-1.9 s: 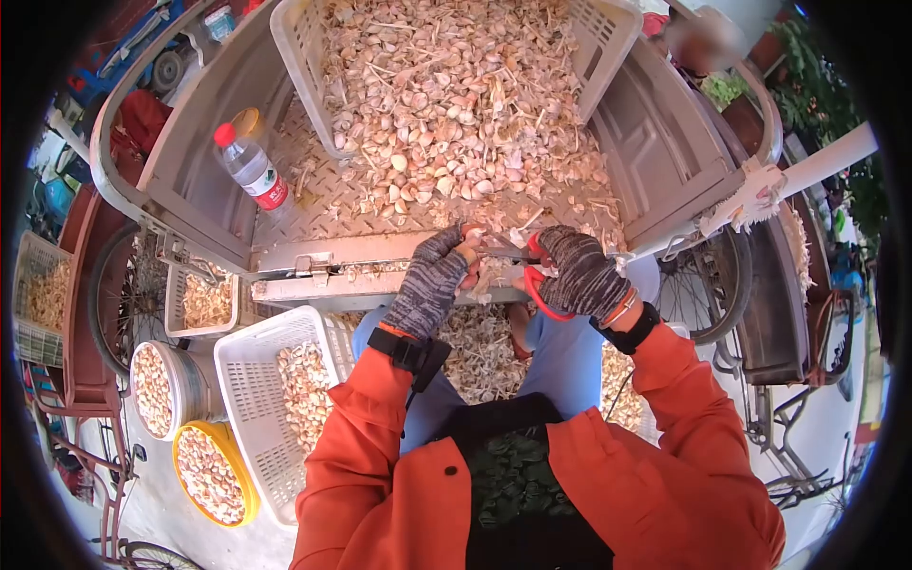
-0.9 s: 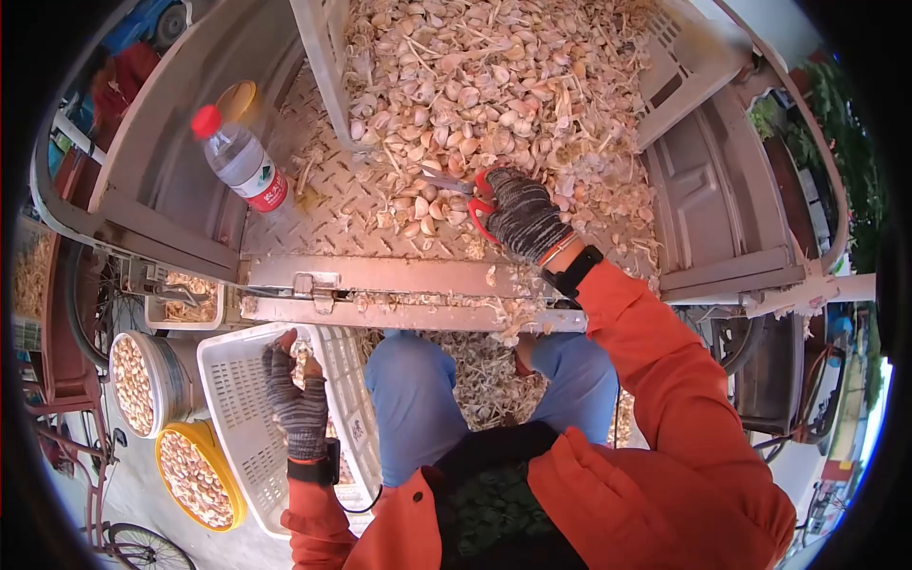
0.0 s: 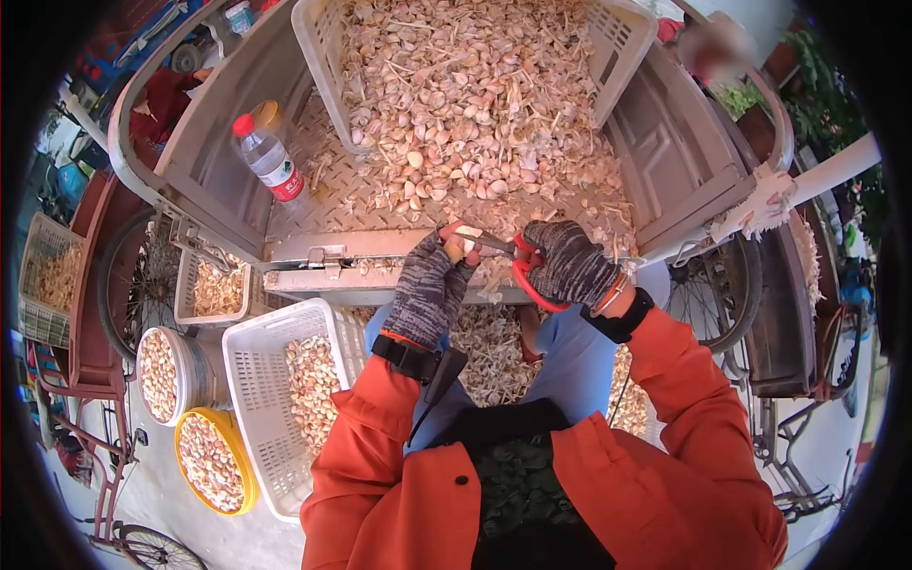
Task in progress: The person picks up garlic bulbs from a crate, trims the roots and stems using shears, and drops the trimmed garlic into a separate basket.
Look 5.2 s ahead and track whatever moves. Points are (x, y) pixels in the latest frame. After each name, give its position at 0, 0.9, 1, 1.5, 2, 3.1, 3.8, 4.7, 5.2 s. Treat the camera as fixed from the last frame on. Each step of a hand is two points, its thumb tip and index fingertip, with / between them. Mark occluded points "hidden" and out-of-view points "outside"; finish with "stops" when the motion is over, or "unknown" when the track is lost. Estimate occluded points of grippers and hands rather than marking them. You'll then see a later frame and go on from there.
red-handled shears: (517, 254) (433, 167) (433, 180) (492, 227) (484, 175) (430, 167) (482, 148) (441, 152) (405, 136)
handful of garlic cloves: (462, 242) (449, 238) (447, 238) (440, 235) (411, 240) hidden (439, 174) (373, 198) (383, 184)
left hand: (451, 241)/(454, 228) (434, 181)/(437, 179) (436, 185)/(440, 182) (435, 226)/(443, 216) (406, 220)/(418, 217) (428, 183)/(436, 187) (438, 169)/(442, 162) (368, 179)/(381, 176) (381, 177)/(387, 172)
right hand: (517, 269)/(522, 249) (445, 174)/(440, 152) (446, 185)/(438, 158) (498, 242)/(501, 216) (481, 184)/(490, 171) (446, 180)/(437, 154) (474, 155)/(472, 153) (439, 159)/(451, 150) (407, 157)/(412, 137)

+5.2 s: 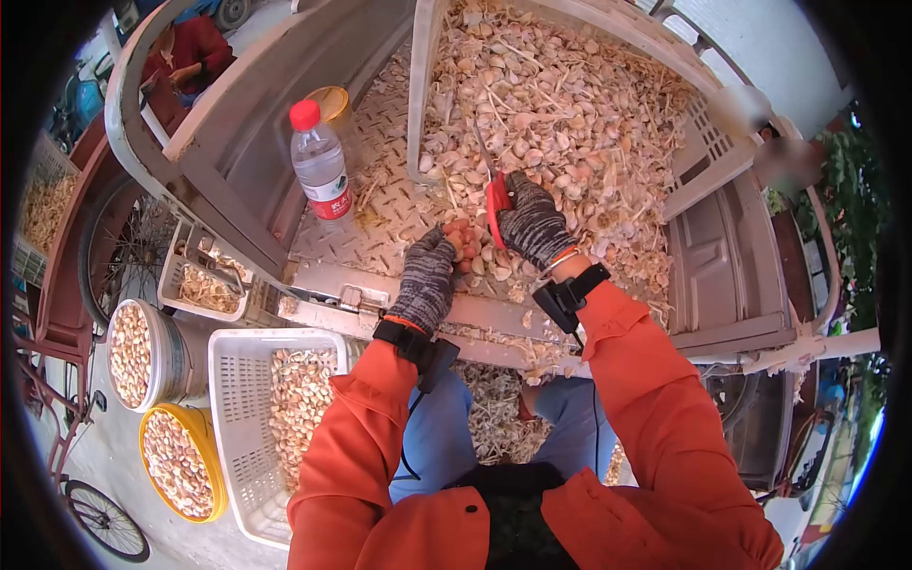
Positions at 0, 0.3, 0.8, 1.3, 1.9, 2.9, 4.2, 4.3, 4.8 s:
red-handled shears: (493, 190) (542, 256) (560, 356) (587, 319) (479, 220) (583, 309) (567, 337) (569, 343) (586, 378)
handful of garlic cloves: (459, 242) (490, 283) (501, 344) (403, 380) hidden hidden hidden hidden hidden
handful of garlic cloves: hidden hidden hidden hidden hidden (491, 328) (529, 324) (537, 332) (507, 345)
left hand: (460, 235)/(465, 228) (494, 275)/(495, 261) (503, 349)/(497, 317) (403, 386)/(402, 362) (344, 362)/(330, 342) (487, 318)/(495, 302) (526, 311)/(530, 305) (538, 325)/(538, 313) (504, 347)/(510, 329)
right hand: (491, 217)/(498, 192) (533, 294)/(542, 255) (564, 382)/(572, 346) (569, 322)/(578, 317) (491, 236)/(493, 213) (581, 326)/(588, 306) (565, 353)/(567, 336) (569, 353)/(572, 338) (589, 403)/(599, 377)

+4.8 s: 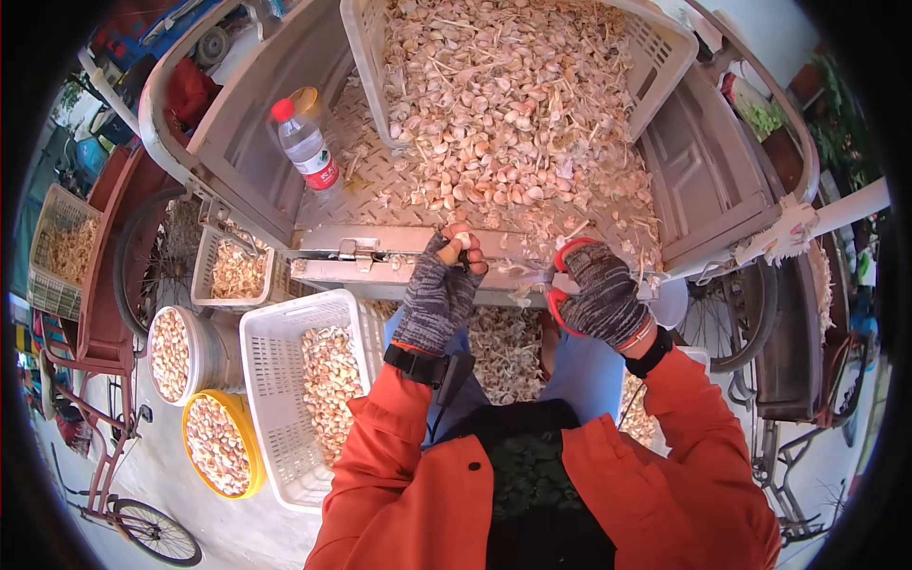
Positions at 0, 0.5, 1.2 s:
red-handled shears: (550, 272) (612, 236) (455, 168)
handful of garlic cloves: (459, 244) (434, 234) (406, 224)
left hand: (454, 244)/(461, 231) (428, 217)/(427, 191) (406, 202)/(415, 196)
right hand: (559, 298)/(563, 270) (589, 243)/(589, 238) (468, 185)/(467, 167)

